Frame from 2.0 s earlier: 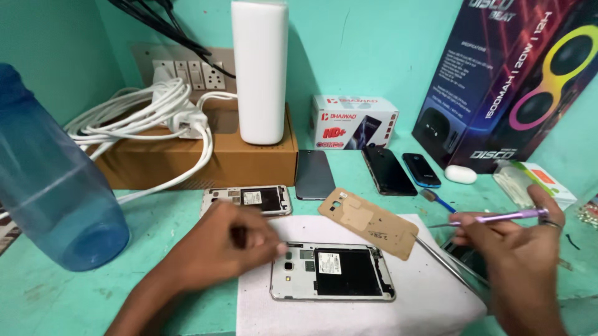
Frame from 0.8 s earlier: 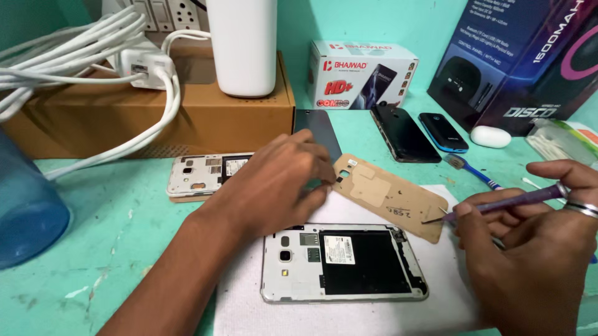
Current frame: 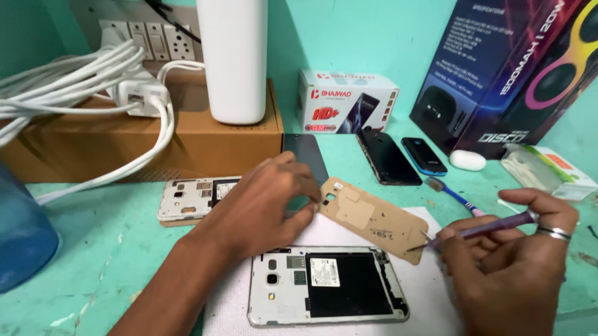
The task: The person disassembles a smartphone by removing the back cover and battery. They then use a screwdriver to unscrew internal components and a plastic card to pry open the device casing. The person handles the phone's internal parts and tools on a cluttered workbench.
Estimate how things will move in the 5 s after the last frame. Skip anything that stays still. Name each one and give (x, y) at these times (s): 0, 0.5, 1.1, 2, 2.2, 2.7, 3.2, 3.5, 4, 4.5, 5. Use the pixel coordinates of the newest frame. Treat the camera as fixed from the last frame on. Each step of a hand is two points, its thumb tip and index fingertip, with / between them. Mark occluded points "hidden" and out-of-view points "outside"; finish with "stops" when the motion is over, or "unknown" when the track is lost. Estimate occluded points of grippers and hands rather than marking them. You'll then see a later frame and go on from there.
purple precision screwdriver: (480, 230) (477, 232) (433, 212) (426, 219) (422, 220) (418, 222) (415, 224) (464, 200) (408, 218) (417, 219) (422, 217)
left hand: (309, 212)/(315, 204) (309, 213)/(313, 206) (340, 248)/(334, 226) (347, 255)/(348, 245) (348, 259)/(343, 244) (349, 260)/(341, 245) (352, 269)/(344, 251) (348, 250)/(356, 226) (337, 257)/(343, 245) (335, 262)/(344, 248) (354, 283)/(359, 263)
right hand: (448, 235)/(507, 201) (446, 235)/(508, 200) (406, 215)/(462, 185) (402, 218)/(455, 188) (399, 221)/(447, 191) (394, 225)/(442, 194) (391, 229)/(432, 195) (443, 203)/(491, 158) (392, 230)/(415, 178) (398, 230)/(426, 176) (406, 221)/(441, 176)

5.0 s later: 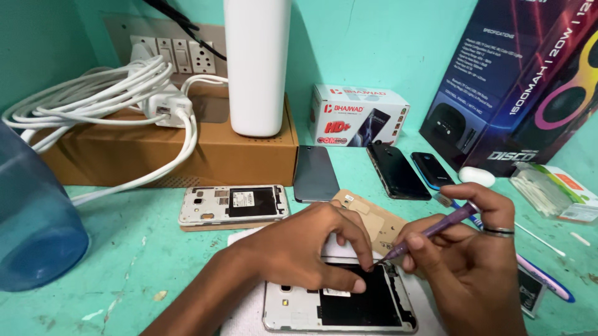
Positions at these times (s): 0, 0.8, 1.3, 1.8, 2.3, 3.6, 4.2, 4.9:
purple precision screwdriver: (430, 231) (427, 233) (426, 234) (423, 234) (426, 235) (437, 226) (462, 223) (422, 256)
left hand: (362, 294)/(367, 274) (361, 283)/(361, 274) (362, 282)/(358, 272) (360, 282)/(358, 273) (362, 280)/(358, 273) (348, 250)/(367, 238) (342, 250)/(359, 243) (339, 244)/(354, 240)
right hand: (415, 235)/(450, 192) (413, 239)/(448, 198) (411, 240)/(446, 195) (409, 247)/(440, 203) (412, 242)/(448, 199) (424, 227)/(460, 176) (452, 224)/(494, 178) (402, 263)/(412, 273)

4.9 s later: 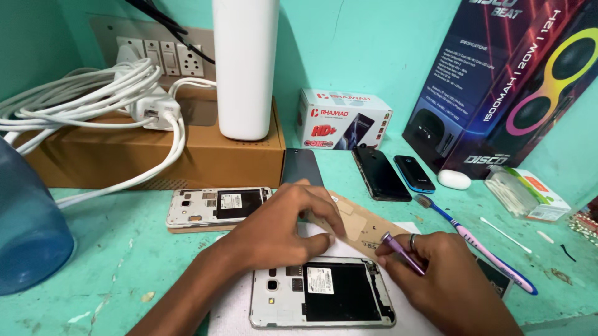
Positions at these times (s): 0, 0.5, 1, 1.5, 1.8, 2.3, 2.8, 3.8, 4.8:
purple precision screwdriver: (404, 255) (400, 242) (387, 246) (413, 248) (420, 234) (420, 228) (418, 228) (418, 228) (411, 221)
tiny screw: hidden hidden hidden hidden hidden (346, 221) (345, 222) (345, 224) (371, 256)
left hand: (324, 244)/(338, 240) (340, 253)/(352, 245) (348, 240)/(347, 242) (345, 235)/(346, 238) (343, 235)/(346, 240) (339, 220)/(339, 231) (340, 223)/(340, 233) (346, 219)/(342, 232) (322, 261)/(369, 255)
right hand: (384, 262)/(394, 271) (381, 243)/(388, 248) (360, 241)/(364, 226) (412, 200)/(432, 187) (403, 203)/(442, 209) (400, 211)/(455, 215) (396, 208)/(452, 214) (398, 210)/(452, 214) (390, 225)/(429, 173)

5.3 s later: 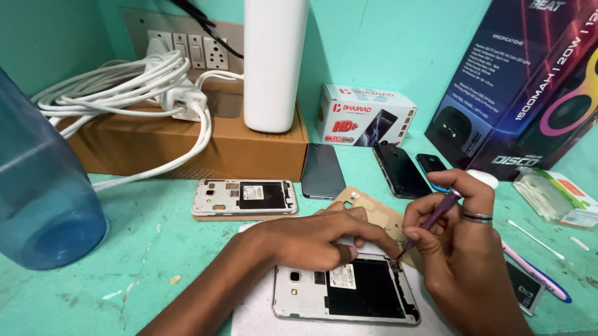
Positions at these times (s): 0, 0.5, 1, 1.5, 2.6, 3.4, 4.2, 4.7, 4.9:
purple precision screwdriver: (432, 220) (431, 221) (426, 221) (421, 223) (417, 214) (412, 220) (406, 220) (409, 218) (412, 221)
left hand: (351, 258)/(395, 259) (353, 261)/(394, 257) (347, 259)/(390, 260) (350, 258)/(392, 258) (351, 262)/(376, 229) (338, 259)/(359, 251) (346, 267)/(361, 259) stops
right hand: (414, 229)/(438, 180) (415, 229)/(439, 182) (421, 227)/(426, 196) (409, 221)/(434, 215) (402, 221)/(418, 208) (400, 220)/(436, 208) (409, 229)/(440, 198) (404, 226)/(411, 220) (400, 228)/(391, 222)

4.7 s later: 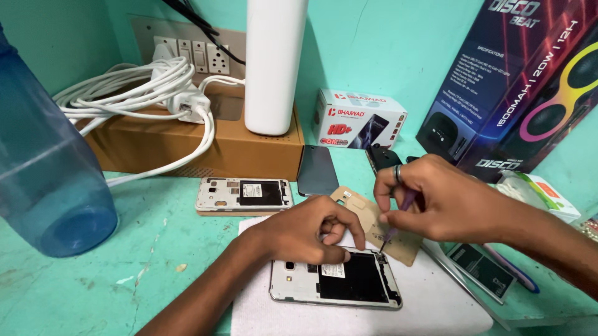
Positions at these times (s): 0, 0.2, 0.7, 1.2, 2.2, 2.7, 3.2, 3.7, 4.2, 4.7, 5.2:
right hand: (393, 224)/(400, 218) (387, 225)/(380, 219) (383, 214)/(376, 210) (382, 233)/(373, 227) (395, 228)/(383, 221) (397, 241)/(387, 216) (392, 226)/(379, 214) (394, 225)/(384, 204) (376, 225)/(372, 203) (392, 236)/(417, 221) (386, 228)/(408, 218)

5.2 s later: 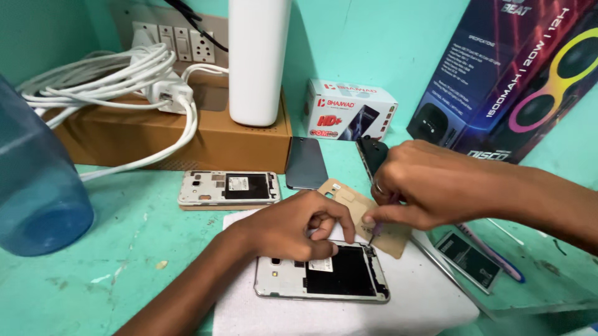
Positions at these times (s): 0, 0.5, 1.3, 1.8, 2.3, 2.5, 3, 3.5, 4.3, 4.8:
purple precision screwdriver: (385, 211) (393, 212) (388, 207) (390, 207) (389, 210) (392, 208) (392, 205) (391, 201) (400, 206) (392, 208)
left hand: (327, 254)/(344, 248) (327, 254)/(343, 248) (329, 254)/(344, 248) (329, 253)/(347, 248) (330, 252)/(346, 247) (330, 253)/(346, 248) (394, 247)/(391, 226) (391, 221)/(388, 209) (369, 233)/(386, 218) (357, 242)/(377, 222)
right hand: (377, 220)/(398, 210) (385, 220)/(431, 201) (382, 222)/(386, 223) (382, 222)/(383, 219) (372, 205)/(399, 200) (401, 208)/(378, 200) (382, 209)/(380, 204) (380, 204)/(385, 198) (378, 213)/(375, 206) (387, 229)/(377, 222)

